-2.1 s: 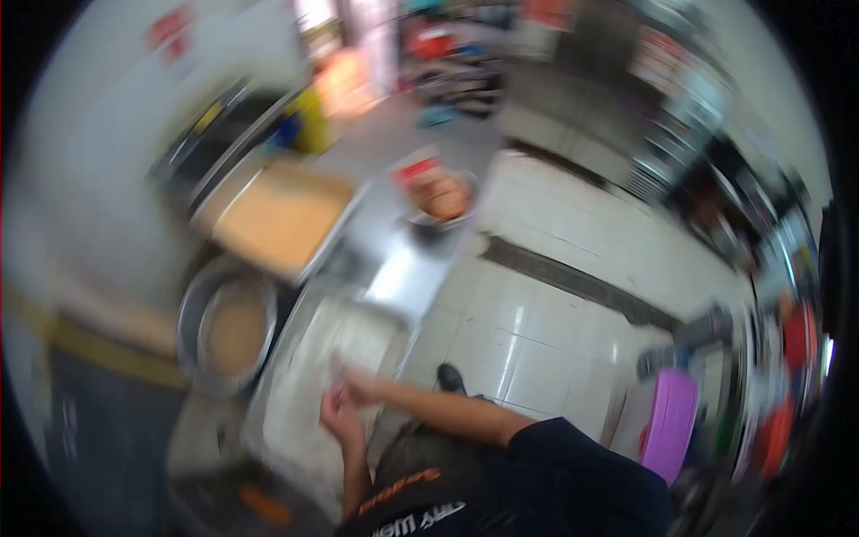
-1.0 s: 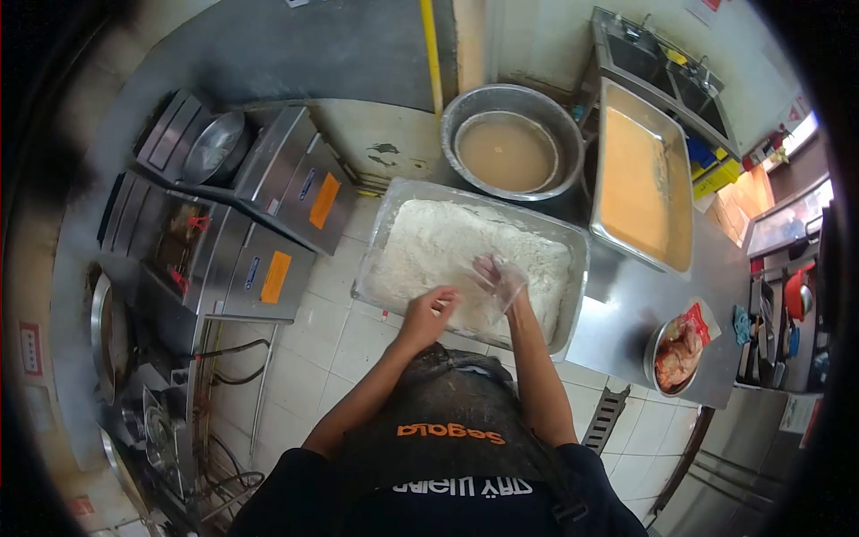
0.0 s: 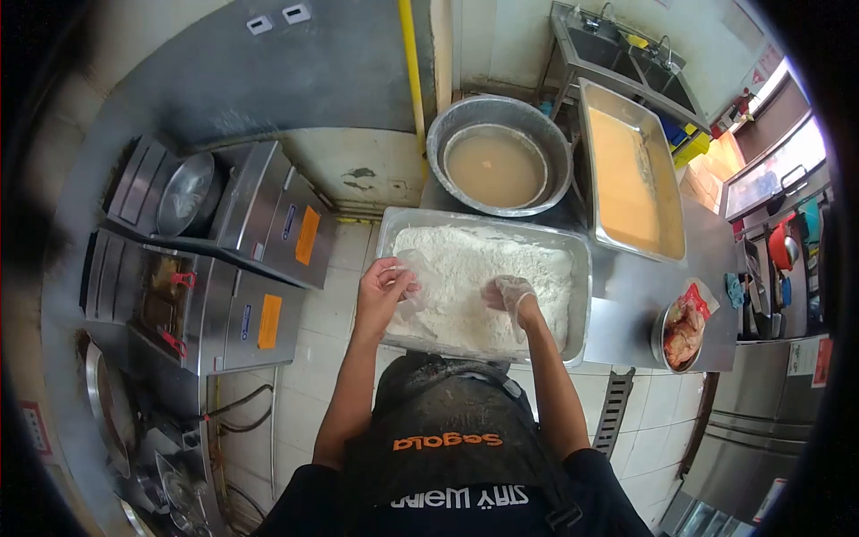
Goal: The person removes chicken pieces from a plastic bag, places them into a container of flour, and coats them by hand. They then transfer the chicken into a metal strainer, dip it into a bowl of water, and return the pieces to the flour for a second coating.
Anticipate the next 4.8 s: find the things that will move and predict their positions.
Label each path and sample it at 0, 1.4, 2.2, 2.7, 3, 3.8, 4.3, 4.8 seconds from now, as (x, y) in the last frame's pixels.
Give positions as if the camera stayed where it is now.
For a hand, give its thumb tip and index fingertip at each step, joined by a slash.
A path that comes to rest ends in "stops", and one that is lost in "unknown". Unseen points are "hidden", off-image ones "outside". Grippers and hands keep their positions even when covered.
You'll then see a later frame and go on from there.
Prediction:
left hand: (411, 271)/(406, 265) (402, 290)/(428, 285) (404, 269)/(436, 266) (422, 263)/(433, 255) (428, 263)/(449, 258) (446, 266)/(453, 264) (412, 263)/(416, 256) (463, 267)/(458, 260)
right hand: (494, 278)/(489, 280) (415, 335)/(413, 322) (416, 346)/(415, 340) (487, 284)/(473, 276) (487, 279)/(471, 277) (488, 284)/(483, 283) (537, 279)/(536, 278) (464, 277)/(472, 258)

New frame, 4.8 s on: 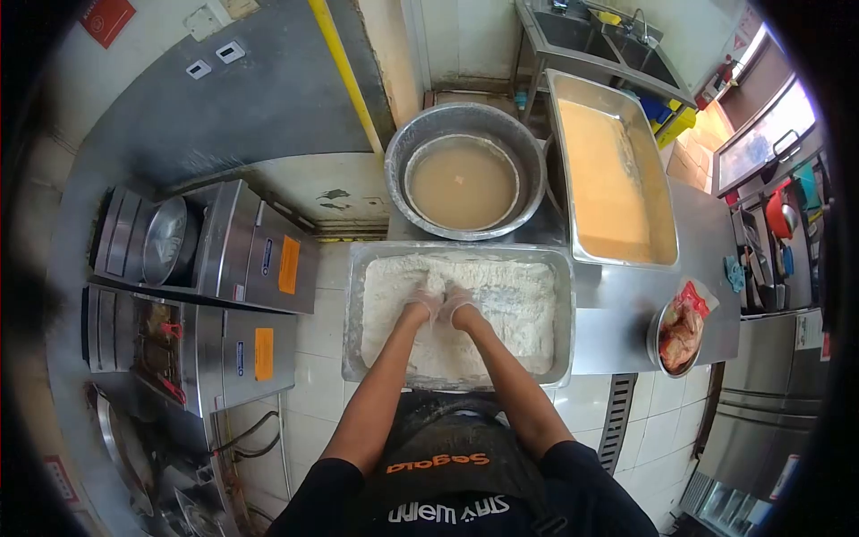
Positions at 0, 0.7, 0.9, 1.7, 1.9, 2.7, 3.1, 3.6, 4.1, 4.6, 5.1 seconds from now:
left hand: (439, 291)/(434, 282) (390, 318)/(384, 311) (430, 331)/(427, 319) (410, 315)/(401, 306) (394, 334)/(390, 324) (420, 317)/(416, 310) (388, 289)/(381, 285) (427, 291)/(421, 280) (422, 304)/(418, 301) (437, 312)/(437, 296) (428, 301)/(429, 298)
right hand: (440, 304)/(447, 281) (503, 331)/(515, 318) (452, 342)/(471, 308) (481, 317)/(481, 307) (519, 332)/(524, 325) (447, 324)/(452, 318) (464, 286)/(473, 275) (431, 296)/(434, 280) (470, 306)/(475, 296) (442, 325)/(445, 305) (465, 314)/(469, 306)

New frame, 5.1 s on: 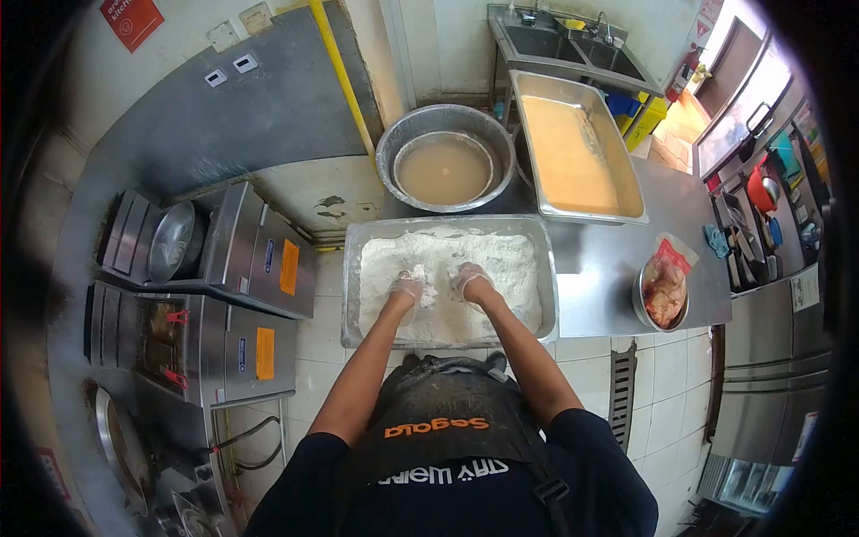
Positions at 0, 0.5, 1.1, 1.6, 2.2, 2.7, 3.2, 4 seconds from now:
left hand: (418, 274)/(419, 273) (413, 279)/(415, 274) (409, 249)/(424, 260) (431, 247)/(452, 255) (413, 257)/(417, 256) (426, 275)/(429, 261) (445, 258)/(442, 248) unknown
right hand: (453, 283)/(456, 276) (455, 278)/(456, 276) (469, 263)/(463, 255) (450, 250)/(434, 261) (446, 268)/(443, 268) (430, 274)/(427, 263) (638, 293)/(641, 284) (458, 270)/(460, 266)

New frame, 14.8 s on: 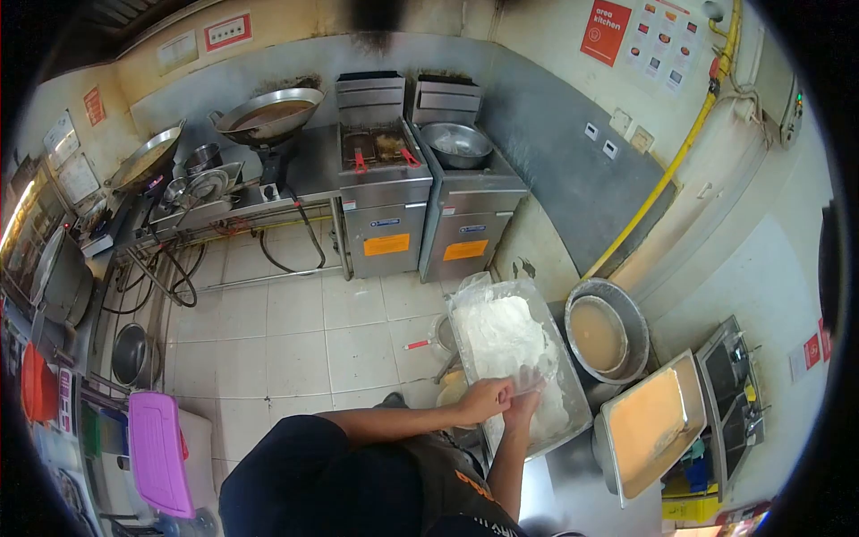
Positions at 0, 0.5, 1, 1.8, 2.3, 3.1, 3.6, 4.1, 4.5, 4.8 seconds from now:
left hand: (510, 394)/(507, 391) (492, 368)/(490, 367) (500, 406)/(505, 403) (475, 298)/(477, 296) (473, 288)/(474, 293) (308, 326)/(336, 312) (185, 362)/(206, 341) (110, 378)/(123, 357) (151, 422)/(163, 427) (154, 401)/(164, 404)
right hand: (544, 374)/(531, 361) (530, 357)/(514, 349) (563, 379)/(545, 356) (485, 301)/(486, 302) (468, 297)/(469, 299) (330, 367)/(332, 366) (219, 407)/(219, 405) (154, 372)/(151, 371) (190, 222)/(183, 234) (185, 212)/(184, 217)

